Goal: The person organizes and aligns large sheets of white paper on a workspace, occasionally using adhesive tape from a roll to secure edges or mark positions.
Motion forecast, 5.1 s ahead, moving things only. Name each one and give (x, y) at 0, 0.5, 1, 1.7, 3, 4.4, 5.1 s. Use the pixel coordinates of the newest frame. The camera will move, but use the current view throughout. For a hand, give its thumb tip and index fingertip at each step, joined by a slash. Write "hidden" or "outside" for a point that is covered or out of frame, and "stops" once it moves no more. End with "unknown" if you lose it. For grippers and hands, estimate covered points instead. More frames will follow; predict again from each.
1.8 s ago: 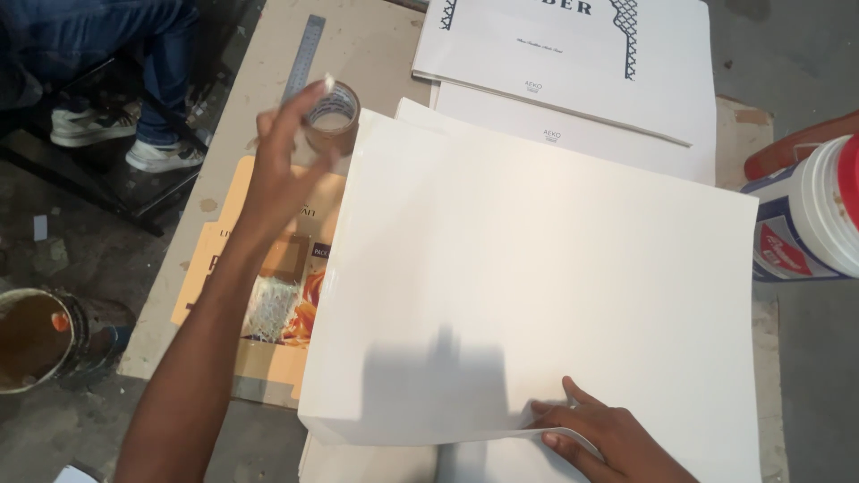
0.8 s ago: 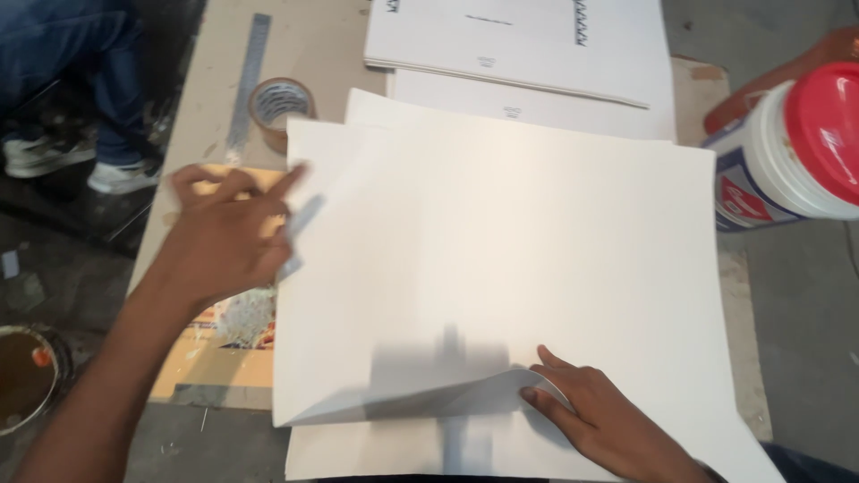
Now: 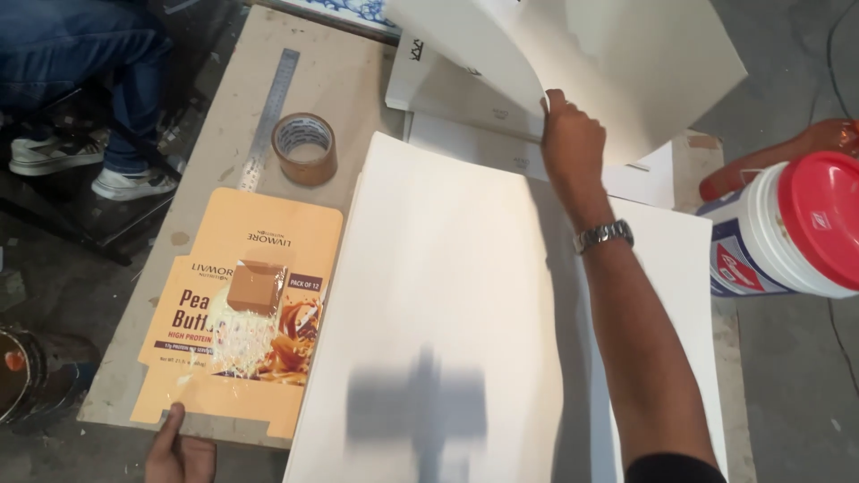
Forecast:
large white paper sheet: (577, 60) (507, 65) (527, 73) (526, 71) hidden hidden hidden
right hand: (545, 102)/(551, 102) (521, 134)/(532, 119) (498, 163)/(524, 123) (495, 167)/(529, 122) (471, 200)/(470, 192) (457, 298)/(459, 267) (452, 305)/(462, 267)

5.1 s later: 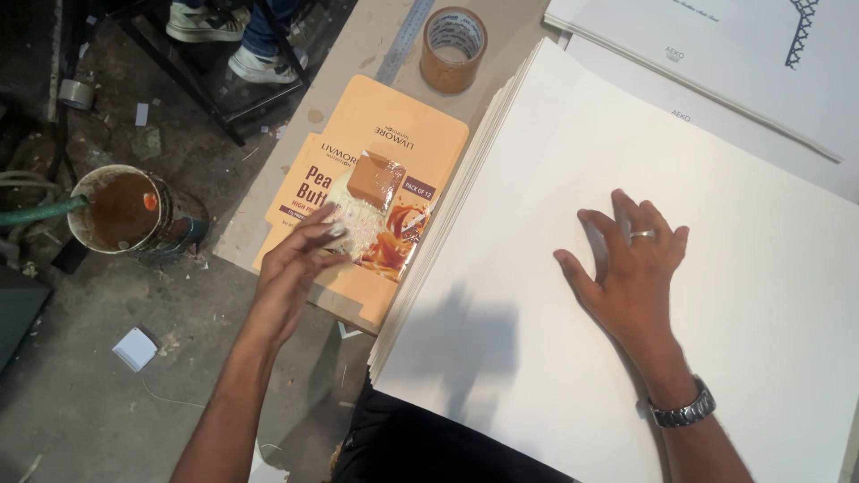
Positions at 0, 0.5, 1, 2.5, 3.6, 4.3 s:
left hand: (322, 262)/(335, 235) (436, 194)/(457, 165) (531, 84)/(543, 49) (515, 73)/(540, 59) (422, 283)/(438, 282) (379, 381)/(388, 373)
right hand: (562, 257)/(584, 219) (552, 263)/(580, 214) (554, 268)/(578, 215) (557, 273)/(588, 215) stops

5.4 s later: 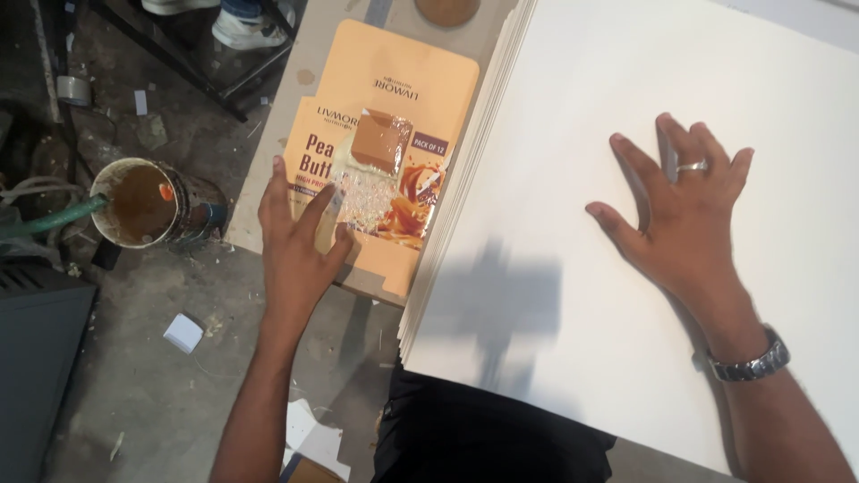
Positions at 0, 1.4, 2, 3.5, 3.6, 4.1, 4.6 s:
left hand: (338, 230)/(331, 194) (505, 3)/outside (495, 32)/(519, 17) (404, 331)/(426, 327) (415, 262)/(444, 252) (484, 23)/(517, 18) outside
right hand: (591, 212)/(616, 148) (574, 217)/(602, 151) (575, 216)/(602, 150) (591, 212)/(616, 151) (589, 210)/(615, 148) (582, 203)/(605, 142) (579, 207)/(606, 137)

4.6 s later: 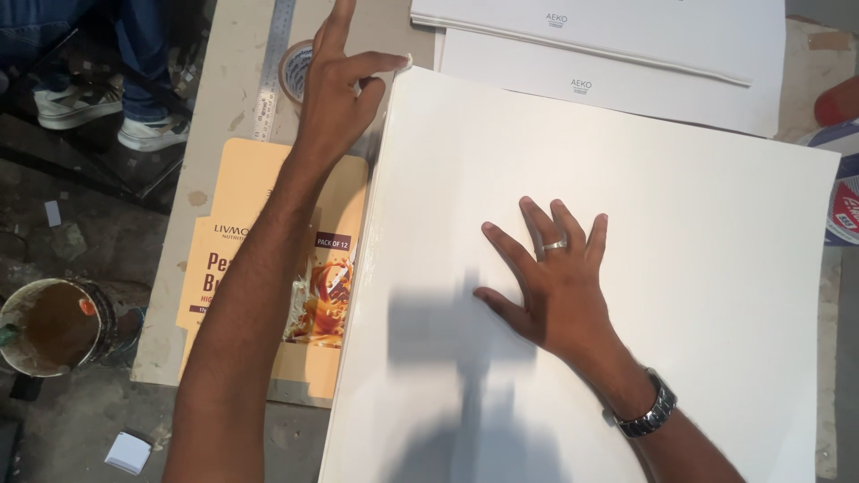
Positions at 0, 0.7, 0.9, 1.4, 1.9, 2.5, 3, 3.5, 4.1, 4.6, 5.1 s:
large white paper sheet: (588, 298) (588, 298) (588, 298) (588, 298) (561, 332) (616, 27) (581, 0) outside outside hidden hidden
left hand: (372, 81)/(404, 64) (358, 358)/(371, 321) outside/(422, 417) outside/(472, 436) outside/(473, 428) (500, 478)/(482, 430) unknown
right hand: (480, 296)/(489, 230) (478, 297)/(493, 234) (476, 299)/(492, 237) (508, 415)/(501, 353) outside/(528, 426) (613, 83)/(628, 57) (565, 67)/(556, 50) (536, 118)/(543, 62) (531, 72)/(534, 42) (463, 306)/(463, 286) (463, 305)/(463, 266)

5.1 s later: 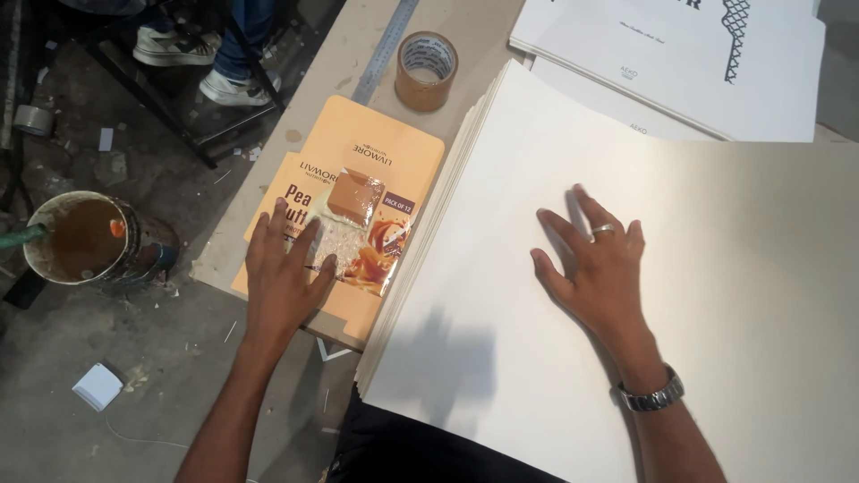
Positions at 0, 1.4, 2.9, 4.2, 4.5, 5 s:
left hand: (330, 259)/(313, 222) (347, 228)/(368, 200) (472, 89)/(496, 73) (430, 184)/(451, 173) (390, 282)/(411, 275) (345, 398)/(364, 402)
right hand: (536, 253)/(545, 219) (533, 254)/(563, 203) (534, 257)/(560, 204) (534, 256)/(559, 204) (535, 257)/(561, 206) (540, 259)/(567, 207)

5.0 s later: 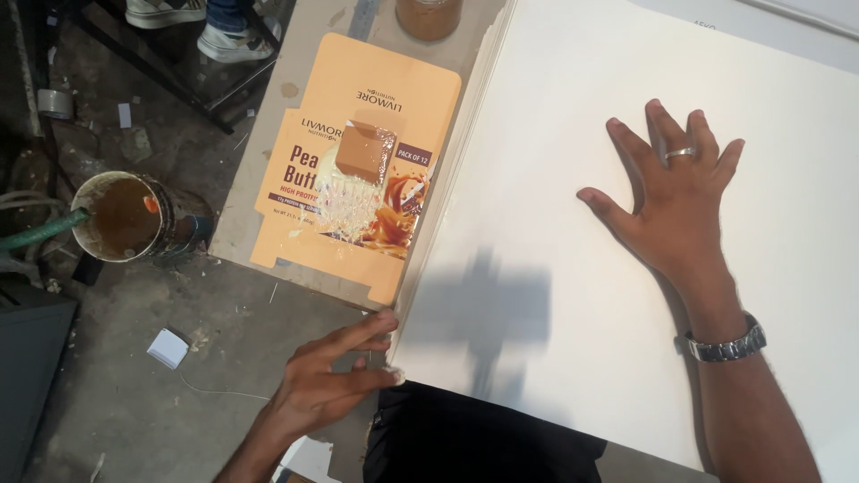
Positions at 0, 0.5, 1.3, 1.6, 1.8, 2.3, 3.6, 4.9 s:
left hand: (379, 366)/(395, 372) (385, 346)/(399, 348) (350, 391)/(386, 386) (351, 382)/(386, 380) (370, 304)/(399, 284) outside (425, 221)/(438, 178) (532, 448)/(568, 369)
right hand: (581, 199)/(613, 131) (584, 197)/(619, 130) (586, 194)/(622, 126) (586, 190)/(620, 119) (585, 184)/(623, 113) (575, 183)/(609, 116) (580, 185)/(613, 118) (584, 460)/(599, 349)

